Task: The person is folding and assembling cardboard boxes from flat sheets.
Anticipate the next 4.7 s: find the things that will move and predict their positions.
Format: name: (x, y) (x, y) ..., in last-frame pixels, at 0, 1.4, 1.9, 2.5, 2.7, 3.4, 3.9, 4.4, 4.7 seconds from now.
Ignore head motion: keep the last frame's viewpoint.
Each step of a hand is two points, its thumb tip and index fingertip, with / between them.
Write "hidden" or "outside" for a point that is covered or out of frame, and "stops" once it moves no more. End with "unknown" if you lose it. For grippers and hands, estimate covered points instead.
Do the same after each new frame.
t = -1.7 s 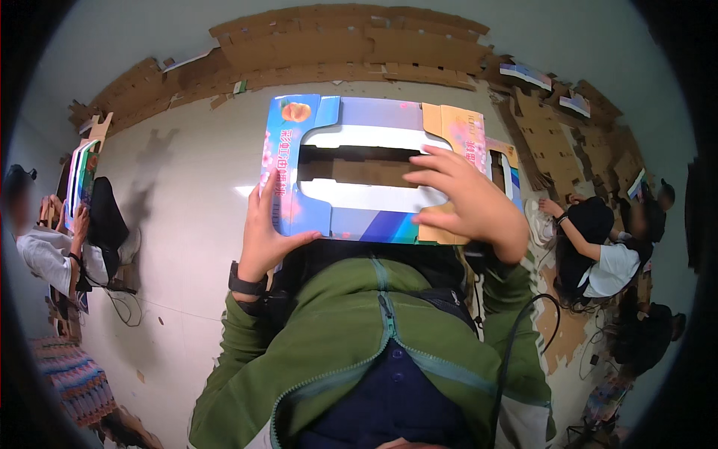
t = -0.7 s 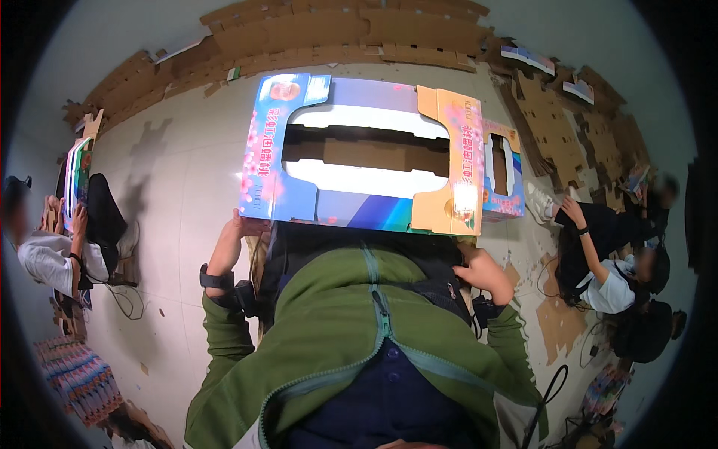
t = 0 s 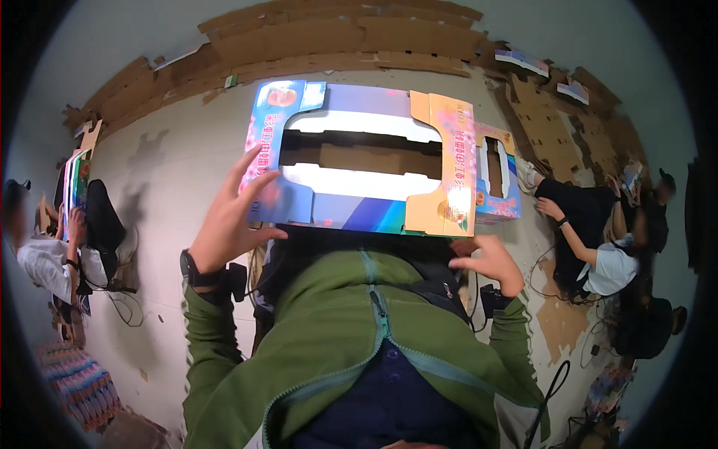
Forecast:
colorful peach-print cardboard box: (361, 157) (341, 172) (343, 176) (348, 171) (351, 164) stops
left hand: (278, 233)/(275, 173) (294, 261)/(323, 230) (299, 261)/(328, 235) (296, 250)/(328, 222) (297, 229)/(319, 202) (274, 183)/(286, 156) (256, 153)/(277, 123) (265, 148)/(281, 124) (308, 167)/(321, 137)
right hand: (455, 260)/(461, 245) (401, 244)/(395, 218) (391, 252)/(388, 229) (404, 236)/(386, 223) (403, 231)/(389, 219) (401, 241)/(399, 221) (403, 234)/(393, 223) stops

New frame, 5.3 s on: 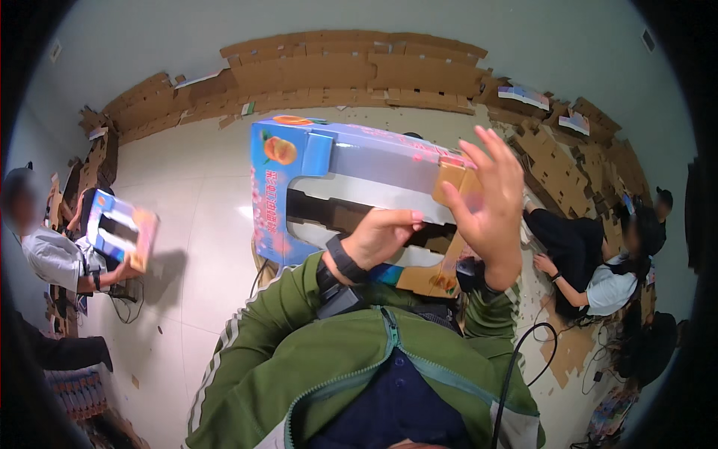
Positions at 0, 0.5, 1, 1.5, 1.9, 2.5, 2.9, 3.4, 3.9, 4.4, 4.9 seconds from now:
colorful peach-print cardboard box: (365, 202) (372, 204) (375, 196) (436, 161) (529, 180) (508, 220) (503, 221) (507, 222) (505, 220) (498, 197) (506, 215)
colorful peach-print cardboard box: (121, 230) (121, 230) (121, 230) (121, 230) (121, 230) (121, 230) (121, 230) (333, 128) (323, 147) (318, 61) (366, 108)
left hand: (411, 214)/(421, 198) (427, 197)/(429, 185) (423, 198)/(436, 208) (304, 186)/(315, 187) (260, 158)/(265, 164) (279, 139)/(281, 147) (305, 150)/(307, 143) (315, 157)/(307, 133) (317, 178)/(309, 165) (314, 122)/(309, 107) (351, 219)/(353, 190)
right hand: (453, 184)/(464, 161) (445, 163)/(451, 153) (392, 287)/(411, 221) (454, 240)/(477, 188) (547, 236)/(550, 200) (524, 207)/(522, 205) (515, 217)/(513, 208) (514, 263)/(514, 252) (507, 263)/(508, 255) (499, 238)/(500, 233) (414, 221)/(418, 188)

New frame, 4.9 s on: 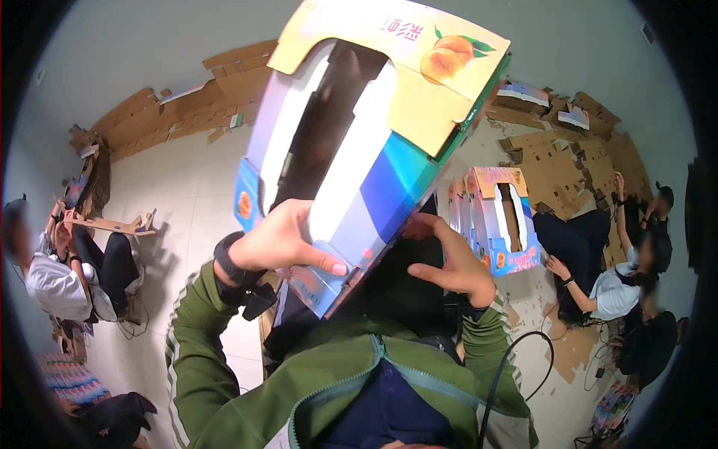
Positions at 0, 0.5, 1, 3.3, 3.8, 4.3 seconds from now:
colorful peach-print cardboard box: (353, 140) (370, 218) (371, 192) (378, 228) (379, 231) (379, 237)
left hand: (342, 271)/(344, 233) (352, 309)/(378, 282) (343, 272)/(359, 245) (343, 288)/(347, 277) (346, 290)/(345, 276) (341, 292)/(342, 285)
right hand: (410, 262)/(415, 224) (398, 296)/(397, 270) (419, 298)/(418, 281) (358, 239)/(332, 223) (360, 236)/(342, 235) (355, 228)/(329, 203)

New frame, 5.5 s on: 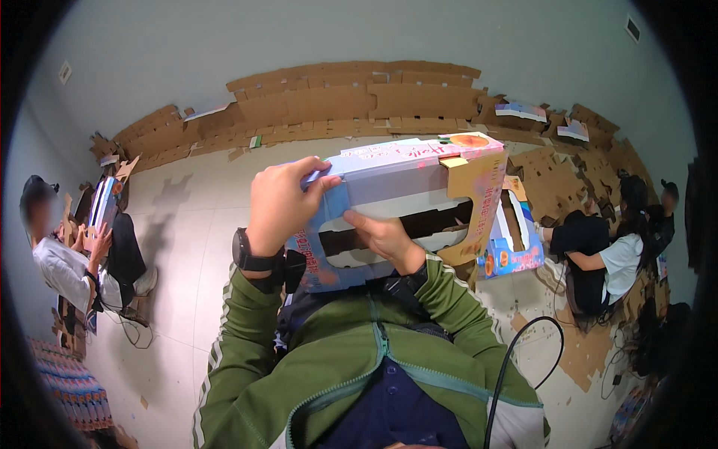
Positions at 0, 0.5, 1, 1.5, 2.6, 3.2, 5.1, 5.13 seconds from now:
colorful peach-print cardboard box: (387, 210) (383, 191) (370, 211) (356, 206) (361, 187) (389, 195) (376, 208) (376, 209)
left hand: (333, 180)/(323, 165) (379, 217)/(354, 158) (442, 257)/(392, 161) (413, 272)/(357, 169) (421, 195)/(388, 136) (322, 200)/(295, 163) (256, 231)/(265, 207) (253, 230)/(267, 209)
right hand: (351, 212)/(342, 190) (340, 231)/(337, 208) unknown

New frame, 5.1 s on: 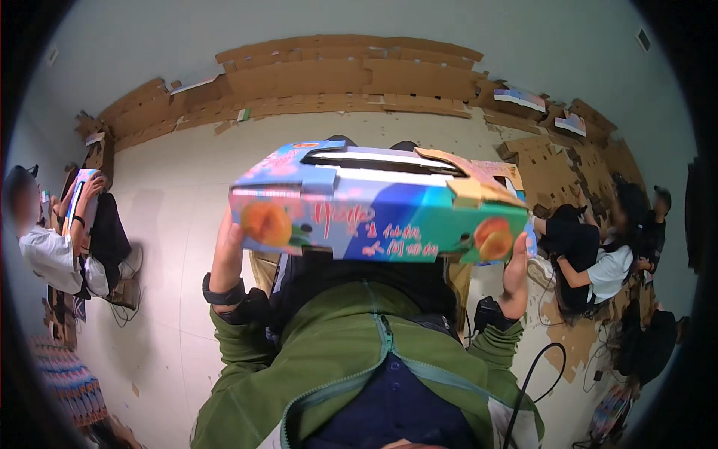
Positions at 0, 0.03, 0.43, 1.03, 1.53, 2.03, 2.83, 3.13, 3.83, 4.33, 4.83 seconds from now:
colorful peach-print cardboard box: (376, 202) (375, 203) (379, 188) (376, 181) (403, 180) (441, 202) (535, 177) (528, 211) (527, 234) (525, 237) (521, 226)
colorful peach-print cardboard box: (81, 200) (81, 200) (81, 200) (81, 200) (81, 200) (81, 200) (81, 200) (81, 200) (315, 112) (310, 133) (301, 162)
left hand: (245, 227)/(254, 195) (241, 226)/(256, 197) (277, 250)/(267, 196) (323, 233)/(277, 177) (348, 263)/(324, 213) (366, 293)/(364, 274) (278, 169)/(273, 175) (269, 171)/(261, 170) (293, 174)/(285, 155) (291, 189)/(280, 166) (298, 211)/(279, 199)
right hand: (527, 232)/(505, 214) (527, 233)/(504, 215) (497, 239)/(490, 203) (434, 241)/(468, 195) (462, 215)/(472, 200) (423, 198)/(439, 196) (527, 208)/(535, 204) (527, 210)/(534, 225) (521, 218)/(520, 223) (507, 306)/(504, 306) (488, 267)/(488, 275)

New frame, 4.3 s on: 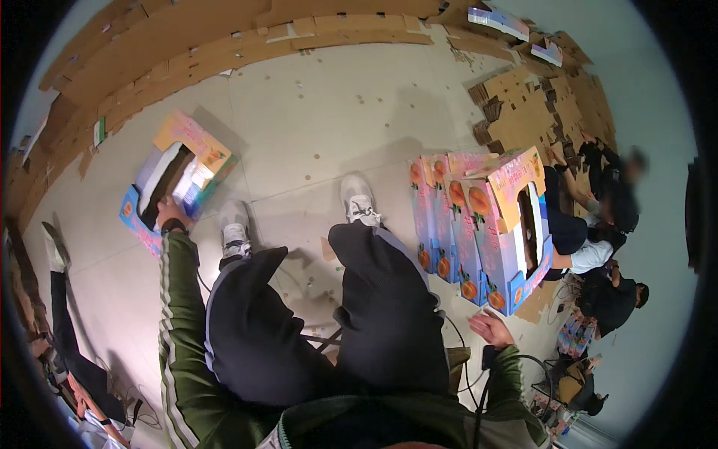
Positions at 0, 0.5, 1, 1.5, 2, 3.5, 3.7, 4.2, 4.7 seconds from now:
colorful peach-print cardboard box: (508, 229) (505, 217) (504, 210) (495, 195) (508, 207) (507, 202) (507, 200) (508, 192) (513, 205)
colorful peach-print cardboard box: (176, 182) (186, 237) (178, 253) (134, 327) (205, 321) (269, 344) (266, 340) (264, 338) (276, 352)
left hand: (193, 223)/(166, 195) (215, 254)/(186, 247) (209, 254)/(176, 250) (161, 298)/(133, 292) outside (319, 448)/(296, 446) (318, 448)/(295, 445) (316, 448)/(292, 443) (316, 446)/(301, 444)
right hand: (487, 314)/(483, 313) (469, 285)/(468, 287) (463, 280)/(458, 288) (450, 263)/(440, 274) (497, 265)/(521, 249) (478, 240)/(506, 225) (477, 238)/(506, 220) (480, 231)/(507, 210) (489, 238)/(514, 221)

